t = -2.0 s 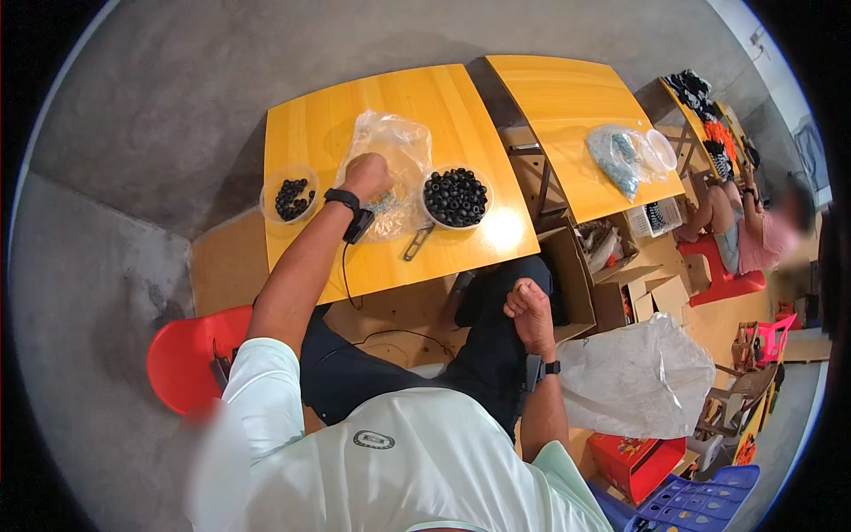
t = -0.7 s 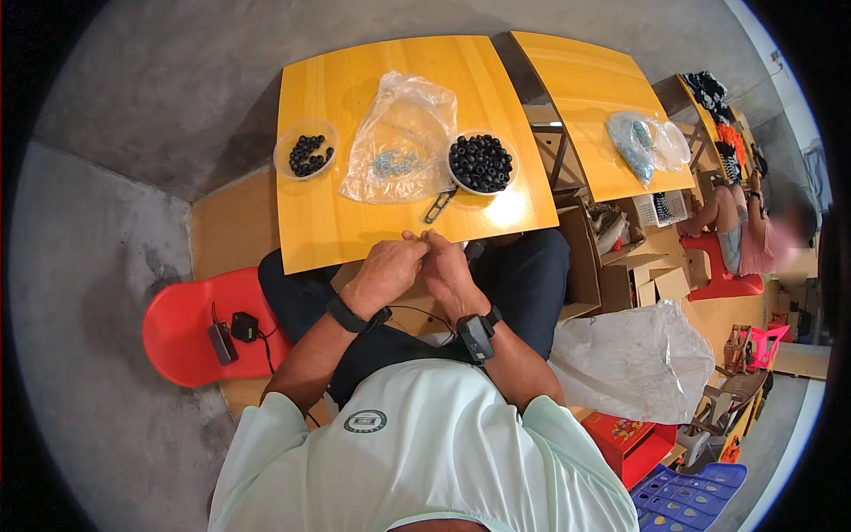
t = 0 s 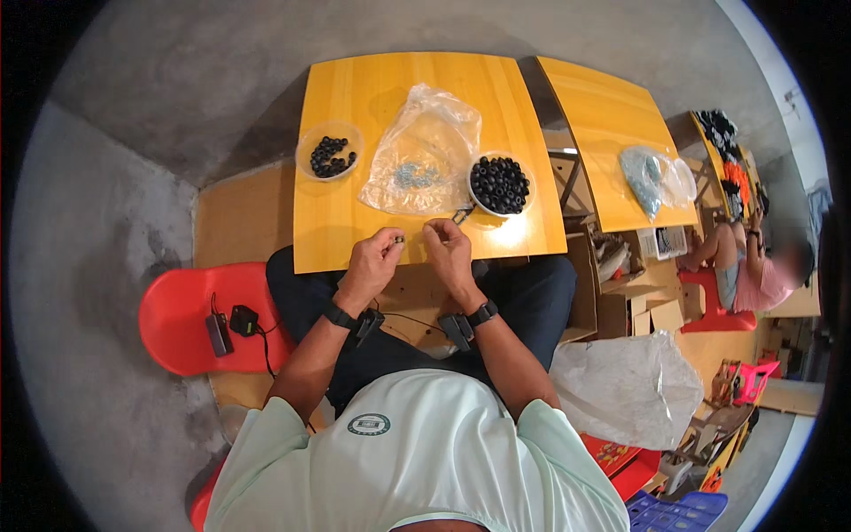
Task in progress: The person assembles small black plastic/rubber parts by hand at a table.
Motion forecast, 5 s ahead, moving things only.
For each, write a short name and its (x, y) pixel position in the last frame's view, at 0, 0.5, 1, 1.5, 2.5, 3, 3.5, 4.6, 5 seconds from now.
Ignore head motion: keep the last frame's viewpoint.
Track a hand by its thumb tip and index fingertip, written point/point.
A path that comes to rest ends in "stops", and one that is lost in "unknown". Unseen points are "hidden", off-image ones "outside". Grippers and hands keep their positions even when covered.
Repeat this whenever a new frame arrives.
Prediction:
round black plastic cap: hidden hidden (445, 271) (453, 288) (436, 277) (441, 286) (458, 283) (442, 278) (442, 279)
small black plastic plug: hidden (416, 234) (416, 234) (416, 234) (416, 234) (416, 234) (414, 235) (441, 273) (443, 277)
small silver metal insert: (399, 239) (399, 241) hidden hidden hidden (442, 286) (458, 283) (442, 278) hidden
left hand: (401, 246)/(402, 235) (401, 249)/(402, 241) (434, 277)/(433, 264) (420, 266)/(425, 260) (426, 284)/(437, 270) (437, 295)/(443, 278) (410, 239)/(409, 230) (431, 274)/(437, 265) (434, 278)/(438, 270)
right hand: (426, 229)/(424, 231) (428, 242)/(427, 238) (455, 268)/(441, 271) (464, 285)/(447, 287) (440, 277)/(426, 276) (451, 286)/(435, 287) (467, 284)/(454, 286) (452, 277)/(435, 278) (451, 279)/(436, 279)

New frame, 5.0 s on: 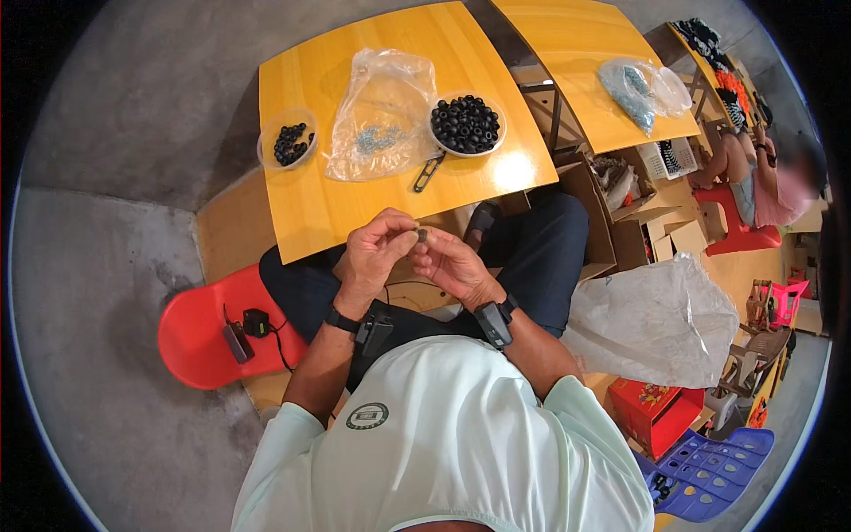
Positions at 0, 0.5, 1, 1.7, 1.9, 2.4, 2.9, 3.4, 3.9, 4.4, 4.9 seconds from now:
round black plastic cap: (422, 235) (422, 238) (423, 238) (422, 245) hidden hidden hidden (431, 248) (435, 251) stops
small black plastic plug: (416, 233) (418, 235) (418, 236) (416, 244) (416, 245) (418, 246) (420, 248) (422, 250) (424, 253) stops
left hand: (412, 237)/(414, 227) (413, 240)/(414, 229) (418, 241)/(419, 233) (415, 252)/(416, 241) (415, 253)/(418, 241) (415, 253)/(417, 242) (415, 255)/(419, 243) (434, 260)/(430, 243) (435, 264)/(432, 247) (432, 266)/(435, 249) (434, 261)/(439, 241)
right hand: (432, 234)/(416, 237) (433, 234)/(418, 238) (433, 236)/(420, 242) (429, 245)/(414, 246) (430, 246)/(413, 246) (424, 246)/(409, 247) (421, 247)/(410, 252) (443, 241)/(426, 253) (448, 245)/(431, 255) (448, 249)/(428, 257) (451, 245)/(426, 243)

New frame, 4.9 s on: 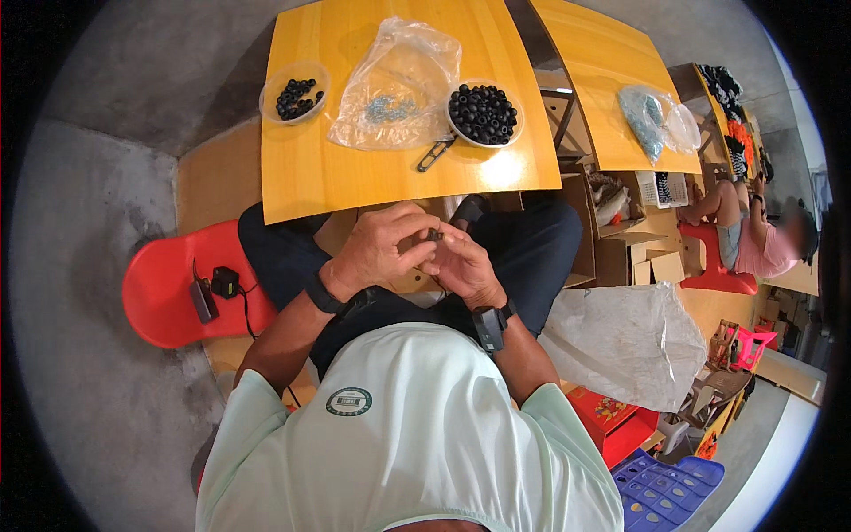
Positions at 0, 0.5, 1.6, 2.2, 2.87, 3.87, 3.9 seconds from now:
left hand: (429, 245)/(439, 226) (425, 242)/(432, 221) (426, 221)/(428, 205) (427, 219)/(421, 229) (435, 223)/(433, 233) (426, 221)/(418, 233) (425, 221)/(417, 233)
right hand: (449, 232)/(422, 226) (445, 230)/(414, 226) (423, 228)/(409, 219) (416, 246)/(402, 245) (423, 249)/(411, 253) (412, 247)/(400, 254) (411, 246)/(399, 254)

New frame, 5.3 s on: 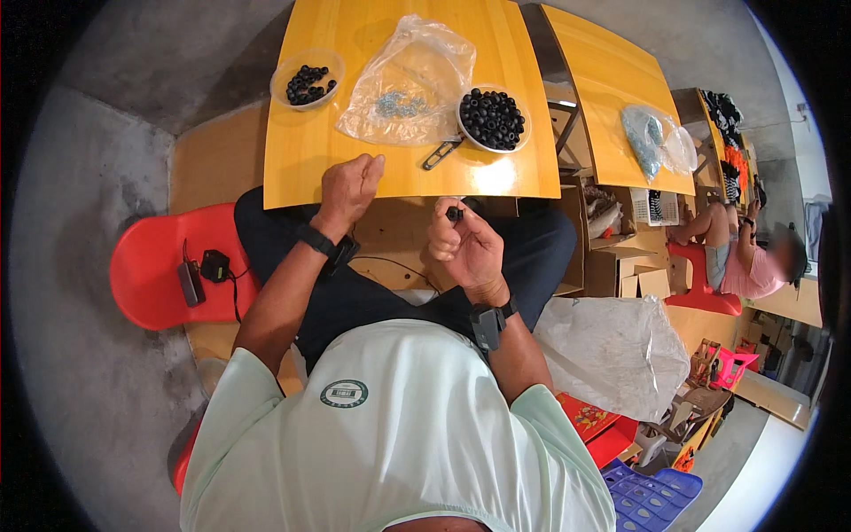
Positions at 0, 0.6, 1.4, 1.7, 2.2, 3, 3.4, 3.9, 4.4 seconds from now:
right hand: (468, 211)/(443, 214) (483, 208)/(453, 201) (612, 245)/(603, 238) (604, 248)/(605, 249) (510, 151)/(512, 147) (475, 115)/(477, 97) (490, 130)/(488, 117) (490, 119)/(481, 103) (485, 120)/(478, 105)

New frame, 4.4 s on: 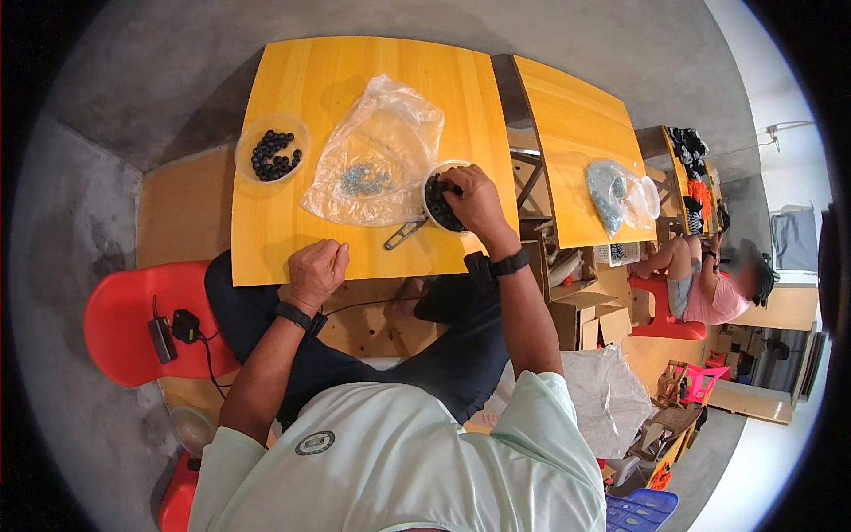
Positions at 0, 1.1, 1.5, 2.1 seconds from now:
round black plastic cap: hidden (483, 194) (464, 184) (440, 236)
right hand: (448, 193)/(441, 178) (472, 190)/(470, 193) (452, 183)/(464, 184) (444, 227)/(436, 237)

